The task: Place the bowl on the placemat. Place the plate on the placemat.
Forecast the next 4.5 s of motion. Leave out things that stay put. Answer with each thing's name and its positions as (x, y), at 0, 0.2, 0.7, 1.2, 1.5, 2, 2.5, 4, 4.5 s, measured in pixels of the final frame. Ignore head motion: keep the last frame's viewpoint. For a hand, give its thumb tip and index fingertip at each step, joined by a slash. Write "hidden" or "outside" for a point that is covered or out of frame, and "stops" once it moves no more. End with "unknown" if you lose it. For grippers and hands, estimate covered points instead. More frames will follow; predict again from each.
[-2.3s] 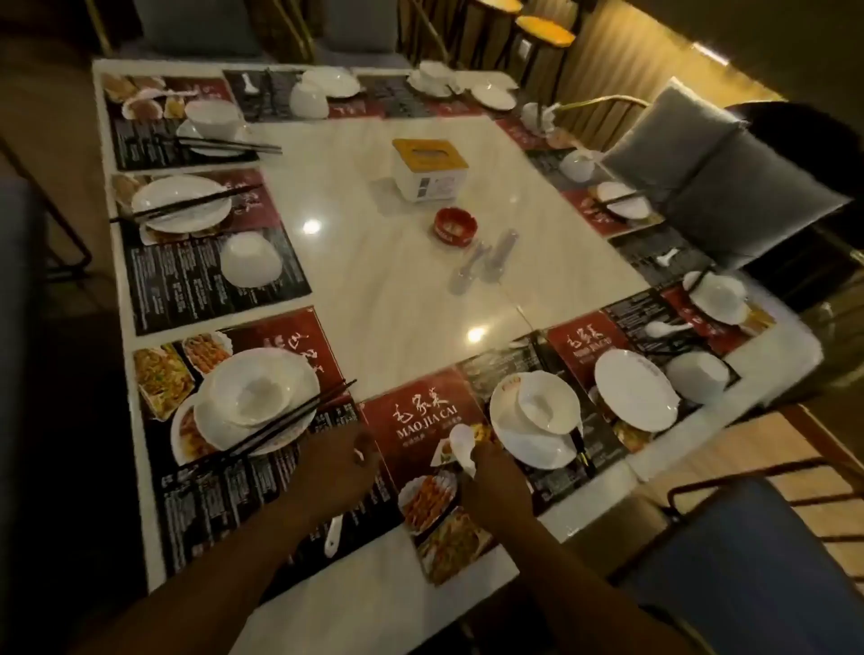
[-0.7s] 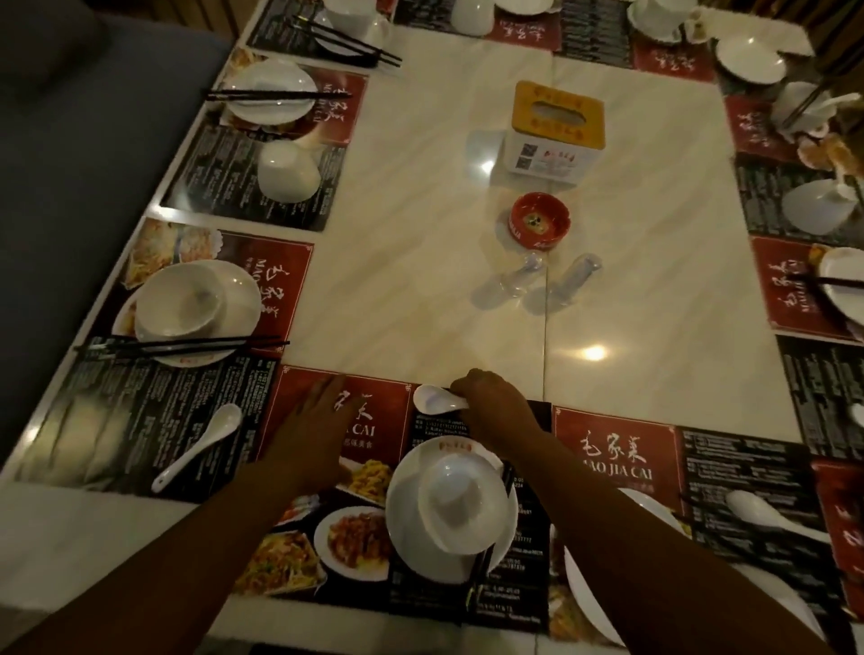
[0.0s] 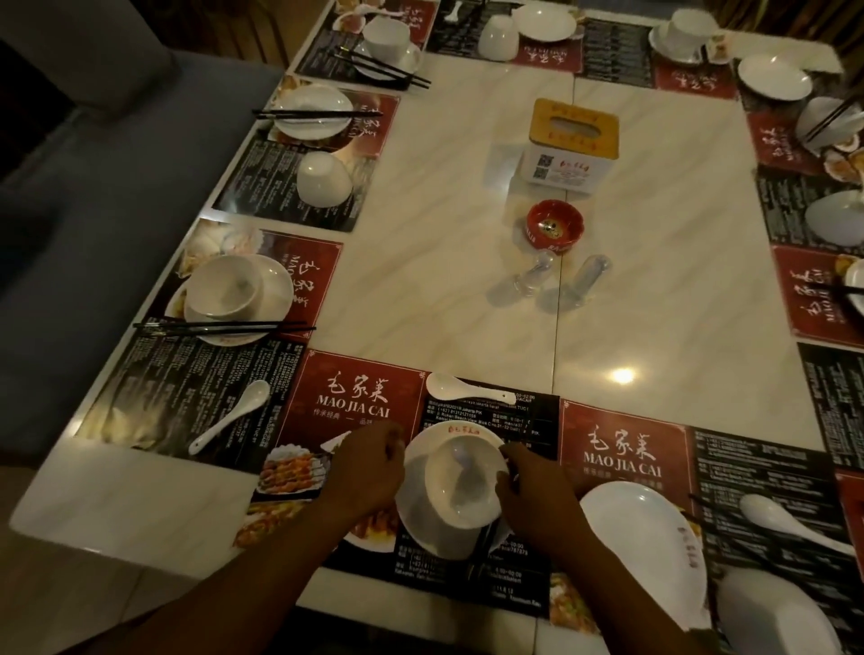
small white bowl: (466, 481) (447, 448) (379, 369) (383, 357) stops
white plate with red lettering: (452, 493) (452, 493) (452, 493) (452, 493) (452, 493) (452, 493) (456, 489) (339, 481) (335, 480)
black chopstick: (483, 543) (483, 543) (483, 543) (483, 543) (483, 543) (494, 507) (531, 476) stops
black chopstick: (491, 544) (491, 544) (491, 544) (491, 544) (491, 544) (501, 510) (537, 478) stops
left hand: (399, 438)/(406, 435) (369, 424)/(377, 429) (343, 364)/(356, 354) (351, 357)/(361, 338) (347, 395)/(354, 389) (405, 454)/(406, 440) (402, 462)/(401, 442) (295, 452)/(304, 434) (296, 453)/(306, 433)
right hand: (495, 470)/(490, 448) (480, 439)/(473, 421) (407, 370)/(410, 364) (408, 361)/(417, 355) (461, 384)/(460, 383) (493, 488)/(509, 482) (524, 486)/(538, 477) (399, 482)/(405, 486) (401, 483)/(399, 488)

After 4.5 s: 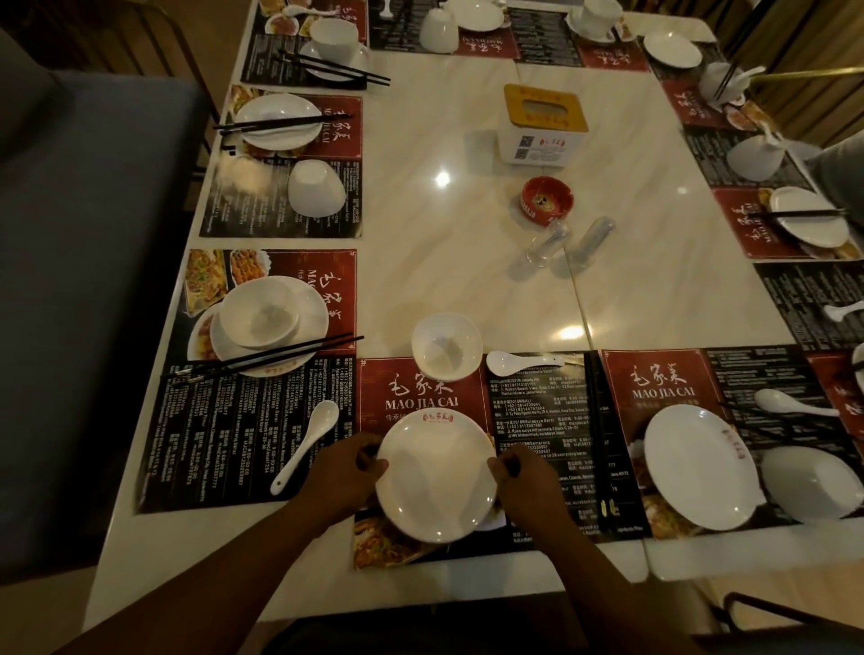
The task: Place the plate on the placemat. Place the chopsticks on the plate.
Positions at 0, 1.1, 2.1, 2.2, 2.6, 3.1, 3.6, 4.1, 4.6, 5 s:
black chopstick: (595, 443) (595, 443) (523, 453) (496, 461) (425, 485) (431, 501) (432, 480) stops
black chopstick: (605, 443) (605, 443) (606, 426) (598, 429) (583, 432) (459, 493) (437, 480) stops
left hand: (386, 462)/(388, 440) (420, 447)/(416, 432) (535, 436)/(533, 428) (506, 441)/(501, 435) (427, 465)/(423, 458) (433, 471)/(424, 455) (432, 470)/(431, 461) (411, 445)/(404, 427) (394, 456)/(391, 431) (394, 457)/(393, 432)
right hand: (492, 461)/(495, 466) (567, 445)/(571, 451) (597, 437)/(600, 427) (595, 435)/(595, 432) (576, 450)/(584, 445) (461, 501)/(462, 493) (445, 480)/(443, 472) (433, 497)/(443, 480) stops

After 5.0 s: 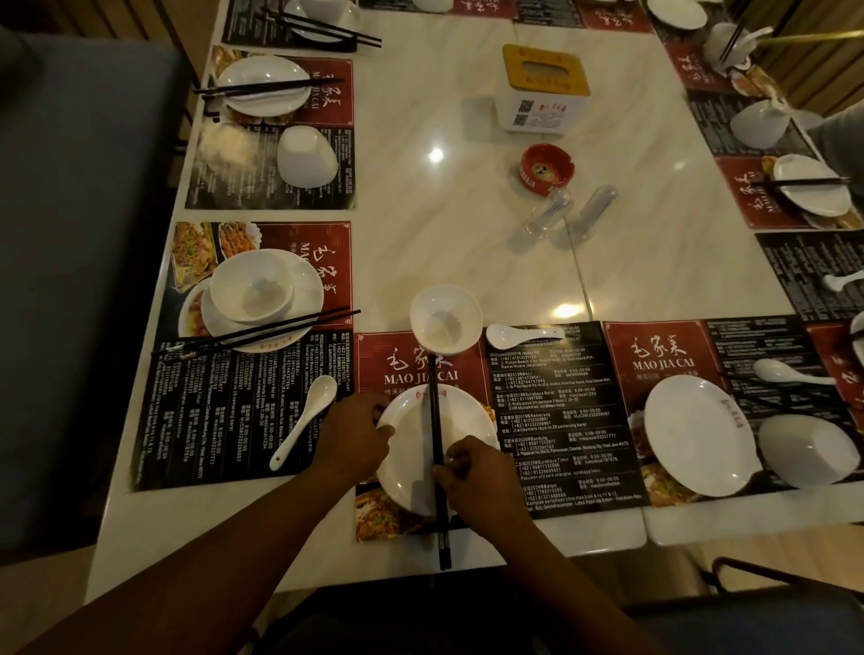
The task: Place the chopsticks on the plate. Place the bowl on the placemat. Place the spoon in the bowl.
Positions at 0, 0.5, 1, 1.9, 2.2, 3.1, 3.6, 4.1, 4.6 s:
white ceramic spoon: (521, 335) (521, 335) (521, 335) (521, 335) (523, 335) (585, 442) (572, 432) stops
small white bowl: (445, 320) (445, 319) (509, 324) (559, 409) stops
left hand: (395, 431)/(393, 407) (407, 362)/(401, 331) (466, 331)/(462, 312) (530, 429)/(517, 396) (495, 432)/(479, 406) (439, 405)/(439, 388) (402, 416)/(402, 397) (383, 455)/(371, 438) (384, 463)/(373, 440)
right hand: (436, 464)/(448, 451) (471, 314)/(481, 322) (537, 327)/(536, 334) (591, 397)/(585, 409) (556, 331)/(544, 314) (585, 453)/(589, 462) (568, 438)/(580, 446) (596, 451)/(588, 418) (578, 466)/(578, 427)

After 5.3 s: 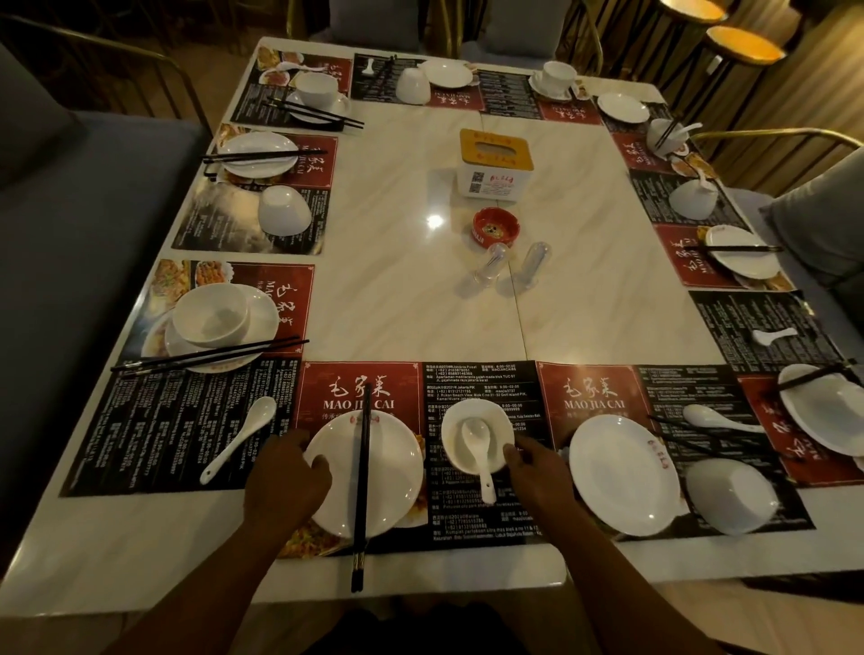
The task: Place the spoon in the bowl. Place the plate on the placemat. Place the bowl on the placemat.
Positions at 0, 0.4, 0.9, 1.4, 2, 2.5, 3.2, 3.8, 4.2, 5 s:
small white bowl: (732, 496) (732, 496) (732, 496) (732, 496) (732, 496) (732, 496) (732, 496) (732, 496) (724, 489) (727, 383)
left hand: (323, 458)/(316, 442) (326, 459)/(320, 440) (334, 449)/(331, 429) (360, 421)/(347, 398) (610, 414)/(604, 408) (580, 433)/(585, 417) (582, 484)/(568, 455) (572, 464)/(567, 440) (593, 432)/(589, 414) (670, 407)/(671, 393)
right hand: (508, 444)/(504, 435) (503, 448)/(496, 462) (479, 482)/(502, 453) (499, 467)/(508, 451) (660, 446)/(655, 434) (653, 464)/(642, 433) (618, 419)/(611, 418) (656, 449)/(644, 425) (722, 504)/(711, 445) (742, 404)/(727, 351)

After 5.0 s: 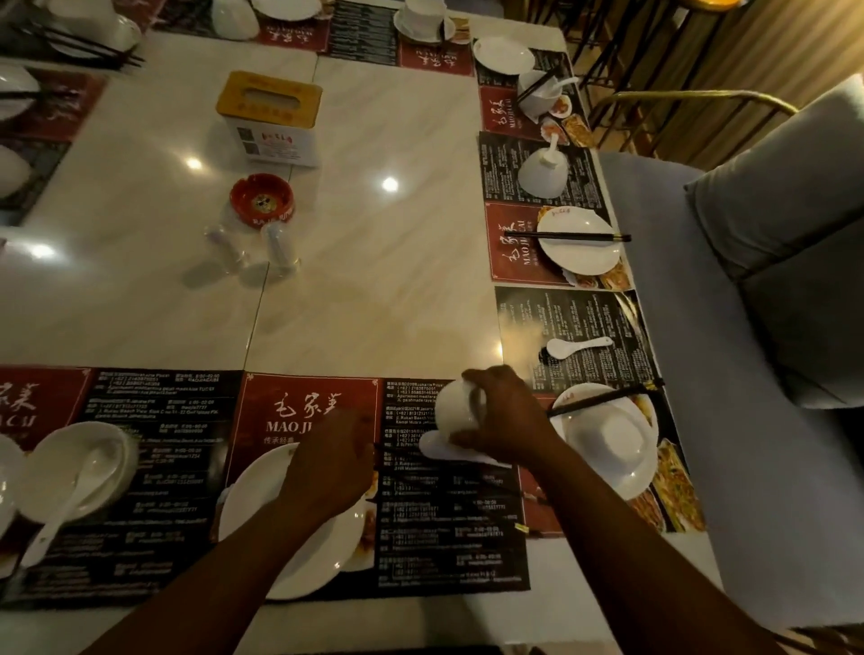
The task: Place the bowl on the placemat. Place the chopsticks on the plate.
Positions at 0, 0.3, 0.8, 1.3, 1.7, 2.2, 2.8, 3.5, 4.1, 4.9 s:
small white bowl: (463, 409) (468, 391) (476, 389) stops
black chopstick: (445, 494) (445, 494) (437, 508) (422, 494) (283, 522) (282, 523) (284, 512) (290, 517) (291, 518) (291, 507)
black chopstick: (462, 475) (462, 475) (462, 475) (462, 475) (454, 478) (320, 521) (299, 512) (297, 517) (296, 518) (297, 507)
left hand: (368, 439)/(377, 422) (369, 447)/(372, 426) (415, 483)/(418, 489) (420, 474)/(425, 485) (296, 475)/(285, 461) (303, 479)/(295, 477) (245, 473)/(246, 464) (250, 489)/(253, 475) (250, 488)/(254, 471) (242, 488)/(245, 471)
right hand: (451, 441)/(467, 370) (457, 416)/(458, 353) (466, 471)/(463, 465) (449, 516)/(446, 509) (464, 488)/(456, 470) (315, 509)/(323, 494) (272, 523)/(308, 495) (283, 525)/(307, 504) (280, 526)/(308, 509) (356, 509)/(361, 468)

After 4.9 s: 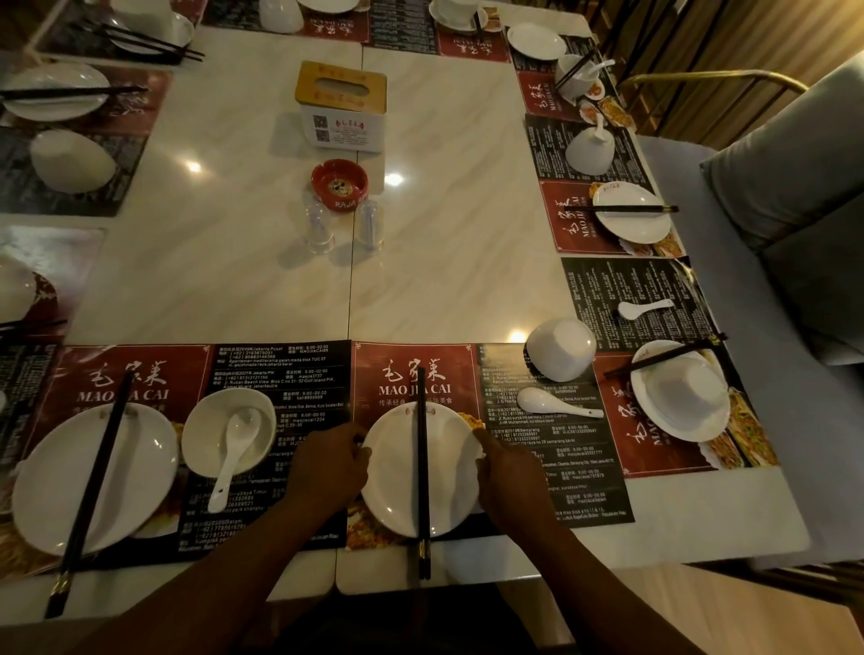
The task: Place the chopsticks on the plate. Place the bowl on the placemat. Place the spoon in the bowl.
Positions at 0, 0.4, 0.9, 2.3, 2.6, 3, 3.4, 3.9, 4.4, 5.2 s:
small white bowl: (560, 348) (560, 348) (560, 348) (534, 389) (523, 399) (518, 409) (520, 414) (524, 413) stops
white ceramic spoon: (553, 404) (553, 404) (543, 407) (554, 470) (554, 470) (554, 470) (554, 470) (554, 476) (590, 454) (527, 431)
left hand: (368, 446)/(367, 431) (370, 438)/(365, 428) (457, 376)/(457, 368) (511, 367)/(519, 350) (505, 381)/(488, 370) (485, 395)/(490, 385) (485, 401)/(492, 388) (496, 411)/(493, 389) (493, 409)/(498, 389) (476, 394)/(487, 377)
right hand: (474, 459)/(472, 422) (497, 449)/(498, 432) (557, 419)/(552, 402) (559, 341)/(539, 363) (554, 387)/(537, 372) (545, 399)/(534, 391) (546, 404)/(537, 397) (573, 488)/(565, 459) (611, 472)/(612, 462) (540, 436)/(539, 426)

